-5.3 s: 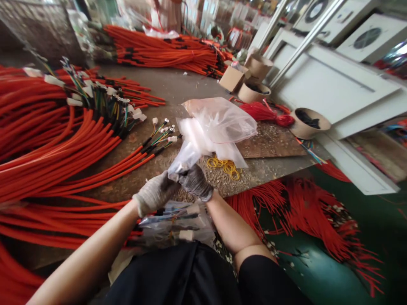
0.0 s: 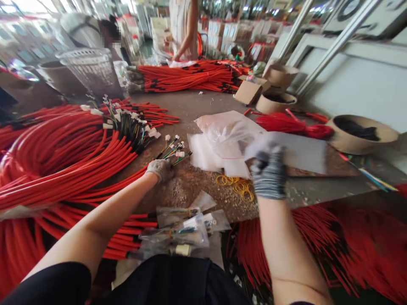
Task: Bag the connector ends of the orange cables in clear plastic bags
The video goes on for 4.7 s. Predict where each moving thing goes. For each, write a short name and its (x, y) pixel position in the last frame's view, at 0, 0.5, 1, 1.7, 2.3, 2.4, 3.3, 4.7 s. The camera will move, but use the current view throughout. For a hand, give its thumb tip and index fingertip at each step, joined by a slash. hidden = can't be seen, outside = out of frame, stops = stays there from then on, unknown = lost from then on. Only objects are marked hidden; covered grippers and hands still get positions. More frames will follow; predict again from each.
orange cable with white connectors: (167, 163) (163, 175) (176, 185) (179, 187) (181, 189) (181, 188) hidden (186, 226)
small clear plastic bag: hidden hidden (205, 183) (195, 181) (188, 174) (187, 174) (190, 175) (210, 237)
yellow rubber band: hidden hidden hidden hidden (218, 183) (218, 182) hidden (197, 213)
left hand: (175, 169)/(175, 168) (184, 179)/(181, 170) (197, 181)/(189, 178) unknown

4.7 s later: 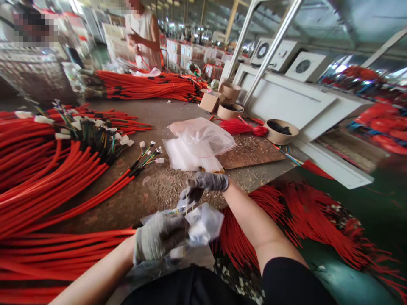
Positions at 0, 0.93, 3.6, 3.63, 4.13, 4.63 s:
orange cable with white connectors: (178, 222) (148, 233) hidden hidden hidden hidden
orange cable with white connectors: (135, 174) (131, 161) (148, 183) (148, 183) (152, 188) (145, 185)
small clear plastic bag: (202, 224) (174, 228) hidden hidden hidden hidden
small clear plastic bag: hidden (181, 159) (173, 161) (176, 160) (172, 170) (167, 172)
left hand: (185, 221)/(184, 227) (146, 168)/(138, 169) unknown
right hand: (187, 180)/(187, 181) (182, 162)/(183, 163) (178, 150)/(167, 155) (182, 150)/(174, 153) (163, 165)/(159, 161) (155, 181)/(159, 183)

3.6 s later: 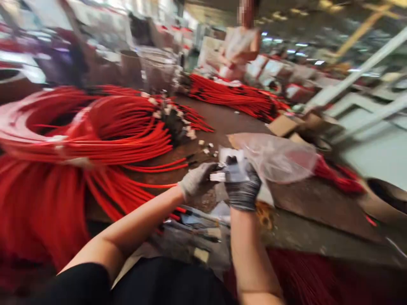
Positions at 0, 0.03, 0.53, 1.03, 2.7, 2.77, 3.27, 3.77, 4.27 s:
orange cable with white connectors: (204, 177) (205, 177) (205, 183) (199, 177) hidden (206, 182) (206, 200) (207, 219) (187, 211)
small clear plastic bag: (232, 169) (235, 170) (226, 177) (219, 175) (226, 174) (223, 178) (227, 200) (231, 227) (217, 220)
yellow rubber band: hidden hidden hidden hidden hidden (217, 179) (221, 189) (226, 201) (218, 225)
right hand: (250, 164)/(236, 163) (253, 165)/(242, 163) (229, 170)/(225, 164) (211, 179)/(212, 182) (221, 181)/(223, 166) (215, 186)/(216, 172) unknown

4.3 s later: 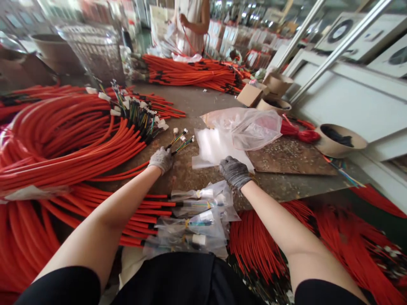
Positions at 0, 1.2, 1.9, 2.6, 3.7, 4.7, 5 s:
orange cable with white connectors: (170, 152) (200, 173) (201, 182) (193, 166) (182, 161) (179, 198) (179, 198)
orange cable with white connectors: (169, 145) (169, 145) (169, 145) (169, 145) (169, 145) (167, 153) (201, 159)
small clear plastic bag: (219, 157) (231, 160) (215, 166) (203, 156) (194, 146) (209, 197) (209, 197)
left hand: (174, 159)/(172, 153) (210, 173)/(207, 170) (202, 184)/(197, 183) (208, 174)/(202, 166) (191, 166)/(186, 166) (174, 157)/(167, 155) (213, 155)/(207, 159)
right hand: (223, 165)/(223, 167) (241, 150)/(232, 148) (204, 175)/(207, 173) (209, 163)/(209, 165) unknown

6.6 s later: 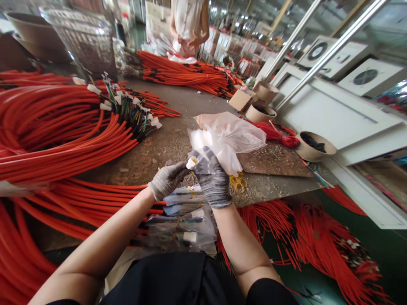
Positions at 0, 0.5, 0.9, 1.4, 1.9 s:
small clear plastic bag: (203, 161) (199, 165) (198, 164) (199, 160) (192, 147)
left hand: (189, 171)/(190, 171) (183, 162)/(186, 163) (189, 162)/(188, 163) (190, 174)/(188, 174) (194, 172)/(191, 167)
right hand: (214, 154)/(208, 149) (203, 166)/(202, 158) (189, 174)/(194, 169) (201, 167)/(203, 170) (201, 162)/(202, 163)

